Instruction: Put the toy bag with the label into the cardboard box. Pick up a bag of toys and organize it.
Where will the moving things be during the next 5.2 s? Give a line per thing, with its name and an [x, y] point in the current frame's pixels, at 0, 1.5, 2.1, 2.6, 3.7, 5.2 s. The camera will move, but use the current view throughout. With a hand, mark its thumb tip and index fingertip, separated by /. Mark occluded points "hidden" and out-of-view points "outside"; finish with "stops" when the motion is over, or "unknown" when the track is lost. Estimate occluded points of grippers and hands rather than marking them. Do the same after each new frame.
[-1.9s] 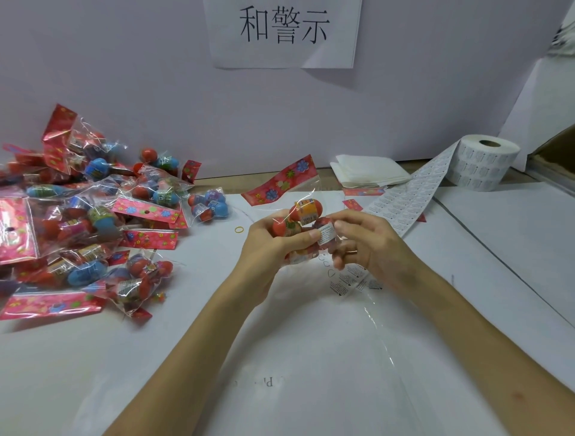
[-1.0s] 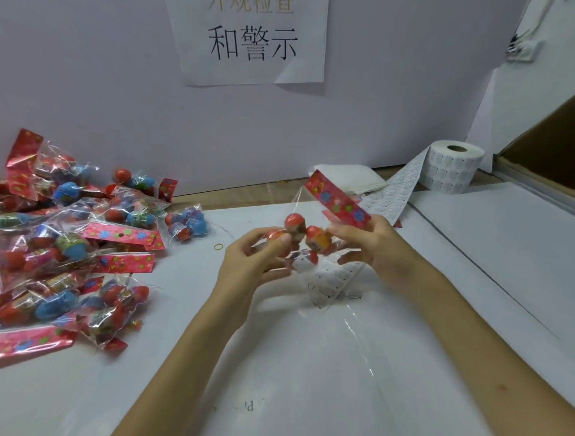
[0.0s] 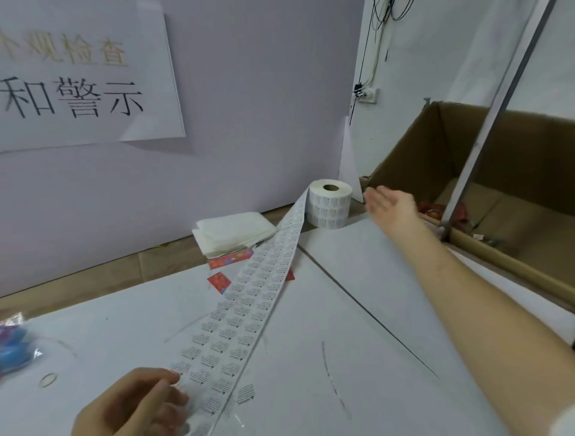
bag of blue and red toys: [13, 347] [53, 315] [152, 352] [134, 352] [96, 364] [162, 341]
left hand: [168, 395]/[186, 394] [152, 393]/[169, 386] [126, 352]/[138, 358] [105, 356]/[125, 353] [93, 355]/[110, 335] [120, 357]/[140, 331]
right hand: [382, 196]/[373, 192] [72, 308]/[47, 314] [151, 344]/[143, 348] [163, 351]/[155, 349] [138, 385]/[128, 376] [193, 329]/[183, 344]

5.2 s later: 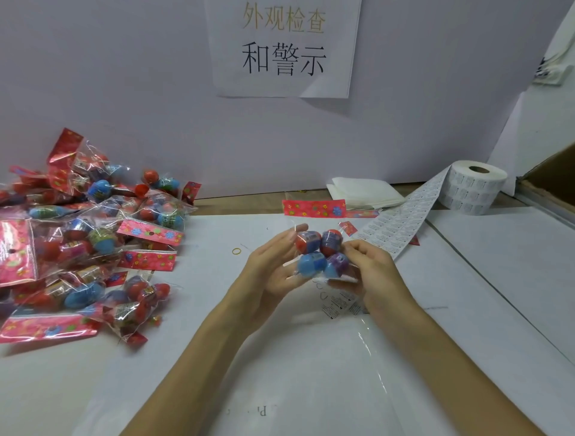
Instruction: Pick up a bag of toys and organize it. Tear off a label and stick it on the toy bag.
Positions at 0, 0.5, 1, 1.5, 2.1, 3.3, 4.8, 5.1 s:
bag of blue and red toys: [319, 245] [298, 247] [329, 239] [309, 236] [272, 241] [240, 255] stops
left hand: [308, 235]/[313, 228] [299, 243]/[296, 238] [302, 236]/[307, 227] [304, 243]/[298, 234] [265, 238]/[249, 229] [311, 262]/[320, 268] stops
right hand: [339, 246]/[331, 253] [329, 249]/[321, 244] [332, 259]/[322, 250] [346, 238]/[331, 247] [324, 285]/[314, 252] [331, 254]/[331, 242] [323, 264]/[322, 261] [325, 266]/[327, 264]

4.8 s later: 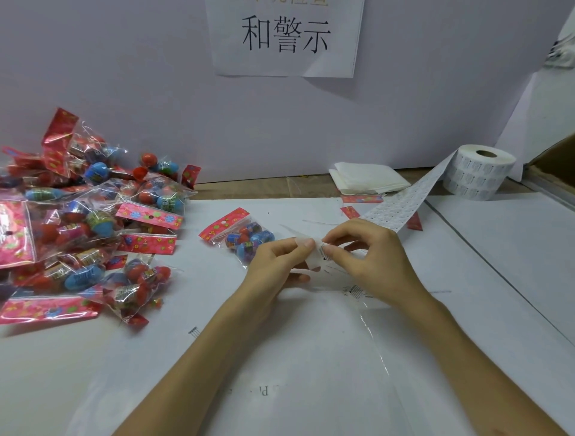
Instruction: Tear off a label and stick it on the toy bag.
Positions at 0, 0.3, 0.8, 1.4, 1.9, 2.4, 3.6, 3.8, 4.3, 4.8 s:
bag of blue and red toys: [243, 237] [243, 237] [243, 237] [243, 237] [243, 237] [243, 237] [243, 237] [243, 237] [246, 237] [315, 223]
small white label: [323, 252] [325, 252] [328, 253] [328, 254] [326, 254] [319, 263] [323, 241] [322, 239] [329, 228] [342, 210]
left hand: [312, 241]/[321, 252] [312, 245]/[324, 252] [315, 245]/[325, 252] [315, 244]/[326, 252] [312, 242]/[325, 254] [305, 243]/[317, 254] [316, 239]/[321, 236] [307, 236]/[314, 230] [258, 245]/[249, 221] [317, 257]/[317, 216]
right hand: [325, 248]/[324, 244] [327, 250]/[329, 247] [329, 251]/[332, 248] [329, 252]/[330, 248] [328, 252]/[329, 248] [321, 263]/[324, 261] [327, 242]/[328, 241] [325, 239]/[329, 241] [334, 232]/[335, 226] [323, 229]/[337, 209]

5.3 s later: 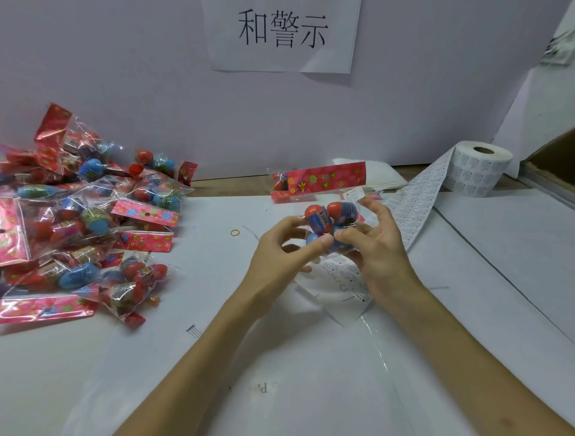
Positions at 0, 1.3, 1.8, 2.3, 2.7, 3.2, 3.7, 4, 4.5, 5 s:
bag of blue and red toys: [329, 216] [267, 205] [267, 203] [265, 203] [269, 205] [281, 210] [294, 215] [294, 214] [299, 216] [298, 217]
small white label: [355, 195] [303, 217] [303, 215] [303, 214] [305, 218] [314, 227] [323, 235] [325, 236] [324, 242] [327, 237]
left hand: [330, 237]/[321, 220] [286, 213]/[276, 208] [287, 209]/[276, 202] [292, 214]/[278, 206] [294, 217]/[279, 207] [305, 226]/[289, 212] [320, 233]/[308, 218] [319, 236]/[308, 221] [320, 239]/[310, 223] [330, 242]/[315, 222]
right hand: [334, 235]/[352, 199] [331, 224]/[305, 221] [330, 227]/[306, 219] [328, 229]/[304, 218] [330, 228]/[310, 221] [341, 215]/[340, 208] [324, 227]/[322, 227] [330, 226]/[321, 230] [326, 230]/[327, 236] [325, 232]/[326, 237]

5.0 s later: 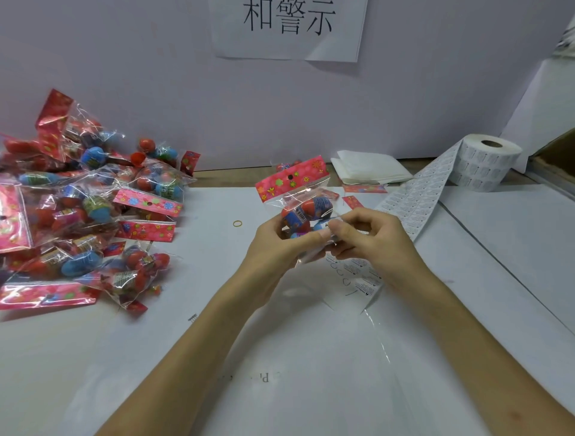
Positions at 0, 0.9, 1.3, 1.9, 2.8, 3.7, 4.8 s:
bag of blue and red toys: [303, 207] [301, 207] [300, 210] [295, 208] [306, 211] [307, 192] [320, 234]
small white label: [331, 229] [328, 233] [323, 233] [321, 229] [330, 235] [327, 215] hidden
left hand: [335, 233]/[319, 214] [331, 231]/[320, 213] [320, 228]/[311, 218] [313, 224]/[305, 214] [322, 227]/[314, 215] [292, 201]/[297, 204] [311, 225]/[320, 220]
right hand: [329, 223]/[330, 229] [327, 224]/[328, 225] [329, 226]/[324, 229] [327, 228]/[323, 222] [340, 225]/[335, 233] [339, 209]/[337, 207] [337, 220]/[337, 223]

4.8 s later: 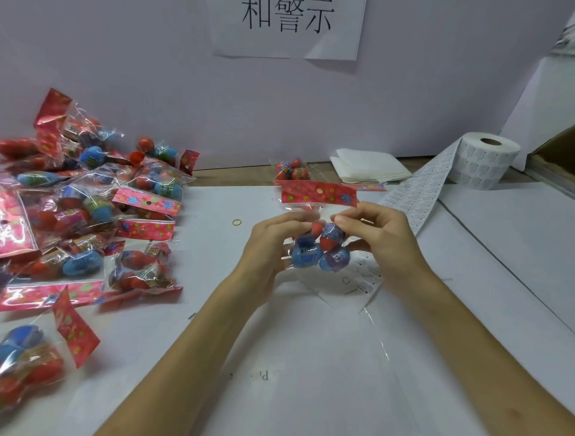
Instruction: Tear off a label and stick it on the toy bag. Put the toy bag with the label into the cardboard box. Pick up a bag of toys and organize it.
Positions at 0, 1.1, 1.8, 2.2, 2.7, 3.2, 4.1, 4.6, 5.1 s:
bag of blue and red toys: [319, 232] [356, 199] outside outside hidden hidden hidden hidden hidden
bag of red and orange toys: hidden hidden [315, 193] [315, 193] [303, 193] [312, 166] [277, 237] [284, 238] [270, 223]
white label strip: [410, 202] [410, 202] [410, 202] [410, 202] [410, 202] [410, 202] [410, 202] [409, 181] [395, 197]
left hand: [310, 223]/[320, 218] [320, 208]/[316, 196] [312, 258]/[326, 255] [319, 247]/[337, 260] [324, 252]/[326, 266] [324, 225]/[330, 230] [291, 216]/[262, 213] [284, 218]/[257, 193] [322, 211]/[321, 225]
right hand: [337, 219]/[337, 221] [352, 208]/[344, 193] outside [414, 206]/[405, 200] [296, 209]/[302, 188] [334, 181]/[323, 175] [348, 284]/[350, 256] [377, 191]/[376, 183] [329, 216]/[327, 205]

